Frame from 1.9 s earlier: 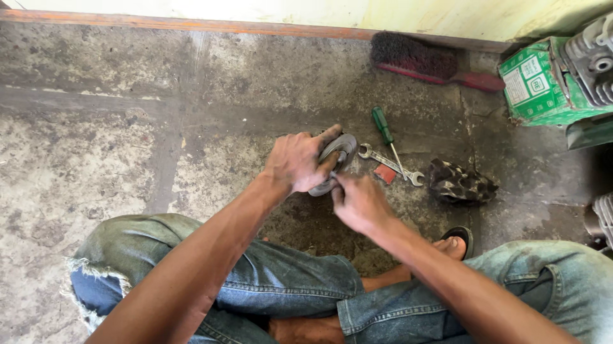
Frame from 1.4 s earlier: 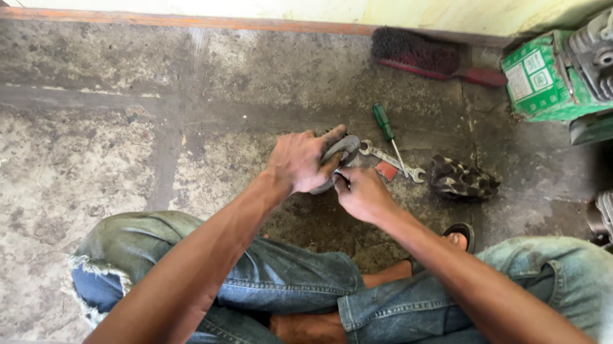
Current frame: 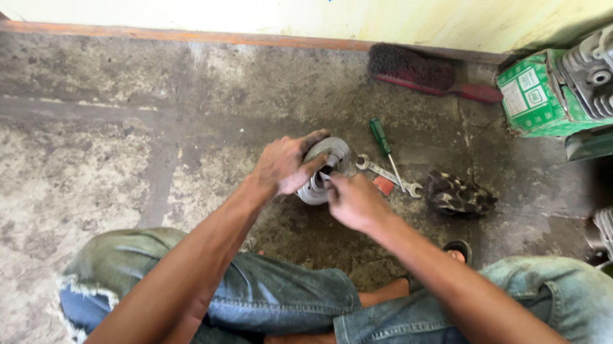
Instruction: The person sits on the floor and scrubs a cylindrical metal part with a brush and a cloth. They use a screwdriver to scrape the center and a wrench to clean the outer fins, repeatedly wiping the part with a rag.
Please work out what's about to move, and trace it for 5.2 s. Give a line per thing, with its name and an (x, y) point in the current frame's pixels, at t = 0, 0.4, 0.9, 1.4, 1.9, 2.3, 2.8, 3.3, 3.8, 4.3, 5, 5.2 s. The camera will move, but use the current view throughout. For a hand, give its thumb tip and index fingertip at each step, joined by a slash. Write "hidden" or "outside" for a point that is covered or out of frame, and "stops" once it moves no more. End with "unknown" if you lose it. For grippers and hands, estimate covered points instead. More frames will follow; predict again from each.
grey sandpaper strip: (326, 177) (330, 175) (323, 180) (327, 180) (331, 180) (333, 179) (337, 183) (339, 181) (340, 180) (342, 184) (345, 174) (344, 176)
left hand: (327, 158)/(328, 130) (322, 155)/(320, 131) (323, 159)/(324, 133) (328, 163)/(328, 134) (332, 165)/(332, 134) (332, 167)/(337, 129) (336, 171)/(340, 131) (332, 174)/(336, 137) (330, 173)/(334, 138) (335, 174)/(332, 142) (313, 141)/(314, 134) (323, 156)/(320, 145)
right hand: (331, 190)/(328, 183) (336, 192)/(338, 185) (330, 194)/(328, 189) (331, 190)/(329, 191) (337, 197)/(337, 196) (335, 188)/(336, 183) (340, 194)/(337, 191) (342, 192)/(344, 190) (346, 194)/(346, 188) (346, 200)/(345, 197) (347, 177)/(353, 167) (335, 185)/(339, 177)

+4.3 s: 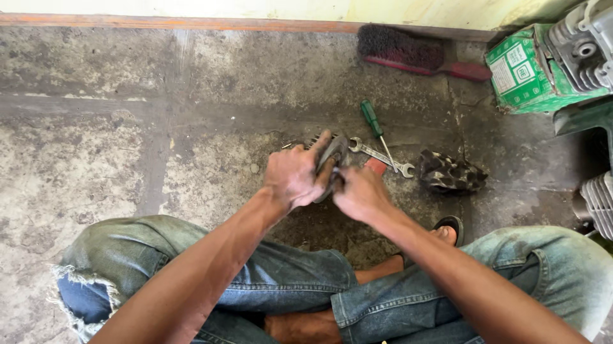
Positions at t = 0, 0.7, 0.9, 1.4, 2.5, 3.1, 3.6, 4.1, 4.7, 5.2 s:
round finned metal part: (326, 167) (313, 160) (318, 171) (319, 172) (319, 169) (321, 167) (317, 172) stops
grey sandpaper strip: (337, 172) (340, 161) (338, 163) (328, 158) (327, 173) (335, 170) (329, 165) (331, 165) (329, 165) (320, 160)
left hand: (329, 162)/(326, 131) (306, 131)/(307, 124) (317, 145)/(314, 135) (319, 150)/(312, 133) (319, 150)/(314, 135) (316, 144)/(307, 130) (316, 149)/(305, 134) stops
right hand: (341, 187)/(341, 185) (341, 165)/(347, 155) (330, 173)/(334, 164) (326, 163)/(329, 158) (322, 178)/(320, 177) (322, 171)/(323, 169) (327, 169)/(329, 166) (328, 167)/(330, 168) (327, 171)/(331, 166) (322, 170)/(329, 162)

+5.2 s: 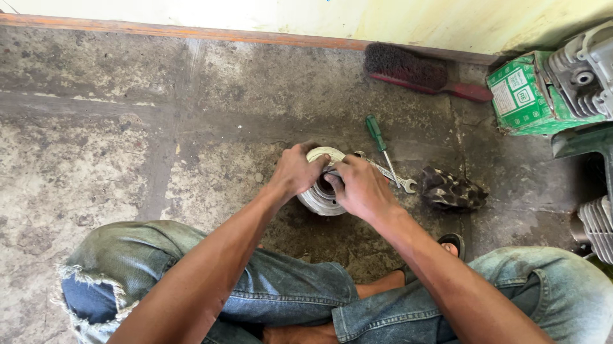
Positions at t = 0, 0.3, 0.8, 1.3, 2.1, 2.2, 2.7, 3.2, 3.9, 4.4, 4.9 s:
green-handled screwdriver: (383, 149) (383, 149) (383, 149) (383, 149) (383, 149) (383, 149) (383, 149) (383, 149) (383, 149) (387, 146) (358, 144)
grey sandpaper strip: (330, 171) (338, 169) (337, 176) (342, 172) (338, 169) (337, 176) (339, 179) (338, 173) (390, 174) (372, 215) (372, 215)
left hand: (325, 159)/(316, 145) (328, 161)/(326, 146) (330, 157)/(321, 145) (327, 157)/(320, 144) (327, 155)/(318, 144) (324, 157)/(317, 146) (327, 159)/(320, 147) (327, 157)/(318, 144) (324, 157)/(314, 144) (322, 153)/(310, 149) (317, 144)/(306, 167)
right hand: (332, 181)/(339, 173) (332, 178)/(334, 174) (333, 184)/(333, 182) (336, 180)/(338, 178) (344, 176)/(340, 167) (338, 181)/(337, 183) (342, 184)/(339, 186) (340, 177)/(336, 178) (386, 190)/(394, 175) (381, 153)/(389, 139) (364, 115)/(361, 128)

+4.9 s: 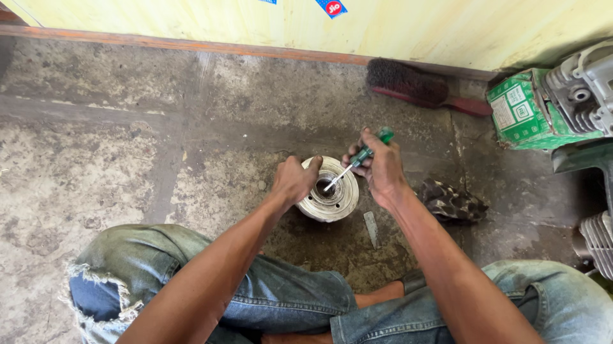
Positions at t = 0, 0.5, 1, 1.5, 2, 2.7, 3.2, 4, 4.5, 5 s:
green-handled screwdriver: (357, 161) (338, 157) (346, 163) (369, 148) (355, 172) (363, 162) (372, 168) (347, 172) (361, 171) (347, 176)
left hand: (319, 158)/(307, 179) (324, 161)/(307, 181) (313, 161)/(316, 182) (308, 154)/(308, 182) (307, 154)/(304, 173) (306, 155)/(304, 172) (306, 159)/(304, 173) (307, 161)/(290, 161) (304, 163)/(303, 174) (302, 163)/(294, 170)
right hand: (365, 133)/(362, 144) (362, 108)/(347, 136) (381, 113)/(362, 142) (424, 105)/(398, 133) (389, 144)/(372, 157) (399, 132)/(395, 144) (393, 140)/(387, 156) (371, 135)/(367, 153) (401, 148)/(396, 161) (368, 148)/(360, 168)

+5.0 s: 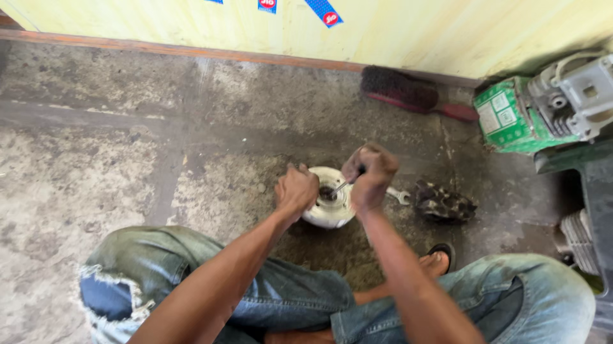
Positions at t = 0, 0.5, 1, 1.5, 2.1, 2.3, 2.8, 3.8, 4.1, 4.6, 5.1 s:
green-handled screwdriver: (352, 178) (366, 207) (360, 220) (357, 221) (363, 221) (356, 229) (357, 225) (350, 217) (341, 216) (343, 205) (352, 212)
left hand: (303, 166)/(294, 174) (310, 166)/(301, 173) (326, 169)/(319, 177) (326, 169)/(309, 184) (328, 170)/(319, 182) (329, 168)/(315, 183) (328, 170)/(314, 185) (313, 162)/(303, 169) (311, 160)/(300, 168) (318, 163)/(310, 169) (317, 160)/(307, 166)
right hand: (368, 151)/(361, 170) (385, 198)/(374, 197) (362, 228)/(358, 218) (362, 230)/(358, 222) (363, 229)/(357, 216) (363, 241)/(358, 227) (362, 233)/(354, 219) (351, 223)/(345, 211) (349, 231)/(348, 217) (351, 215)/(348, 211) (353, 226)/(355, 207)

